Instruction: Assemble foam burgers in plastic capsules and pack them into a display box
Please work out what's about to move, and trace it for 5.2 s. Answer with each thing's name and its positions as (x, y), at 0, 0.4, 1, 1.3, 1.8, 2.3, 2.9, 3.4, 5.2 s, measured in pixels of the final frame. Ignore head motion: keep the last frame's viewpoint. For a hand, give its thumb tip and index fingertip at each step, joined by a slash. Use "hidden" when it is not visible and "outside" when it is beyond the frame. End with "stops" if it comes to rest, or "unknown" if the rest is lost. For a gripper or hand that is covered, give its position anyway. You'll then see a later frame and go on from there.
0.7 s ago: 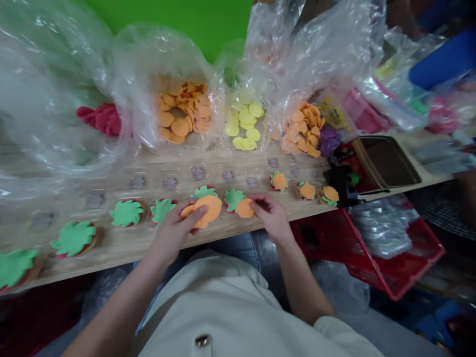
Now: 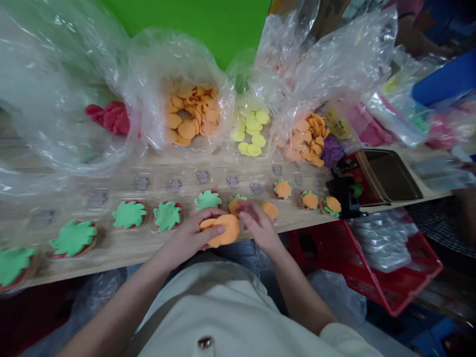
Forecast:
orange foam disc: hidden hidden hidden (183, 217) (165, 217) (170, 214) stops
stack of orange foam discs: (222, 230) (171, 237) (180, 241) (137, 258) (139, 264) hidden hidden hidden hidden
orange foam disc: hidden hidden hidden hidden hidden (130, 251) (123, 221) (126, 217) (137, 210)
left hand: (227, 226)/(228, 215) (187, 233)/(188, 214) (186, 248)/(181, 207) (143, 247)/(155, 227) (145, 252)/(148, 222) (117, 255)/(127, 235) (70, 257)/(84, 245) (121, 253)/(123, 227) (210, 203)/(215, 193)
right hand: (239, 215)/(236, 206) (207, 205)/(205, 192) (184, 228)/(184, 226) (180, 210)/(183, 208) (160, 211)/(162, 204) (167, 242)/(157, 223) (115, 214)/(120, 214) (127, 211)/(127, 208) (330, 131)/(324, 129)

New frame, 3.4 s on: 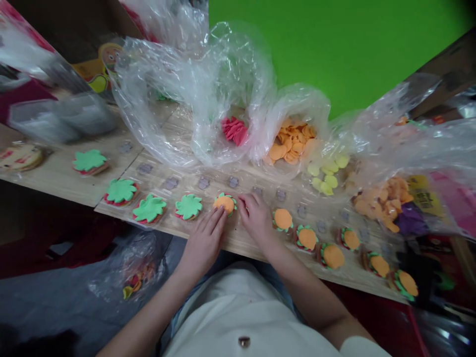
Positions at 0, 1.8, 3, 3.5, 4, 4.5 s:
orange foam disc: hidden hidden hidden (155, 230) (146, 212) (147, 212)
orange foam disc: hidden hidden (148, 242) (134, 232) (114, 238) (119, 195)
left hand: (220, 232)/(229, 213) (306, 225)/(311, 217) (140, 241)/(148, 224) (115, 230)/(125, 217) (100, 241)/(105, 230) (68, 208)/(70, 200)
right hand: (239, 203)/(235, 200) (443, 205)/(429, 198) (184, 205)/(182, 201) (142, 227)/(155, 225) (135, 208)/(133, 204) (108, 190)/(109, 182)

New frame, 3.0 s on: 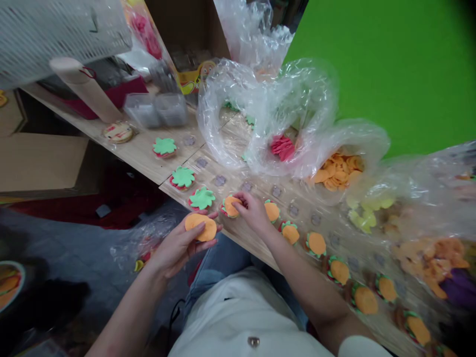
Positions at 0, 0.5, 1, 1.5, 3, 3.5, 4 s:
orange foam disc: hidden (207, 218) (198, 199) (201, 197) stops
orange foam disc: (201, 227) (191, 214) (174, 215) (181, 180) hidden (182, 178) (182, 178)
orange foam disc: hidden hidden hidden hidden hidden (356, 237) (143, 142)
left hand: (206, 225)/(208, 212) (187, 209)/(193, 200) (174, 215)/(174, 207) (157, 182)/(156, 175) unknown
right hand: (234, 202)/(232, 199) (208, 214)/(216, 214) (199, 195)/(196, 191) (180, 174)/(181, 168) (432, 252)/(429, 251) (343, 256)/(341, 244) (273, 236)/(268, 225)

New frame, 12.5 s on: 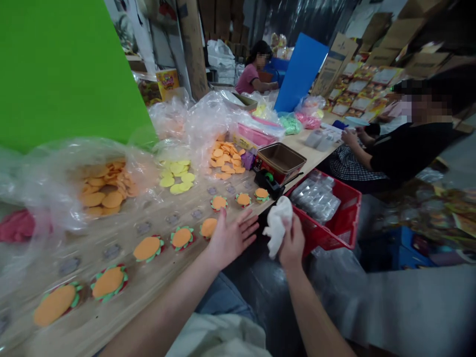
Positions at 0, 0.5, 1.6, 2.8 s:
white cloth: (278, 224) (246, 223) (85, 153) (94, 154)
left hand: (231, 211)/(260, 218) (234, 212)/(241, 212) unknown
right hand: (275, 225)/(273, 213) (245, 240)/(256, 221) (80, 180)/(94, 176) outside

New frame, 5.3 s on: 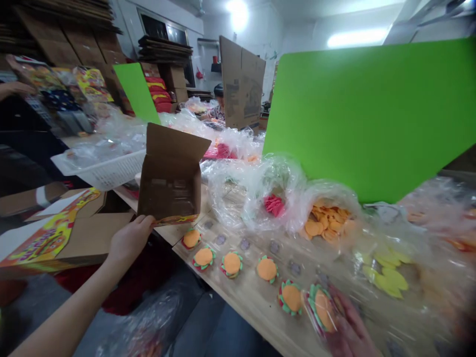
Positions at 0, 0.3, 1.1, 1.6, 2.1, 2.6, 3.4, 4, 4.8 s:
foam burger in clear capsule: (324, 310) hidden hidden (294, 308) outside outside outside outside (340, 356)
cardboard display box: (171, 180) (179, 182) (182, 191) (248, 236) stops
left hand: (155, 226)/(153, 227) (165, 222)/(164, 223) (172, 224)/(174, 215) (293, 319)/(293, 292) (345, 350)/(336, 326) (333, 348)/(330, 347) outside outside outside/(351, 332)

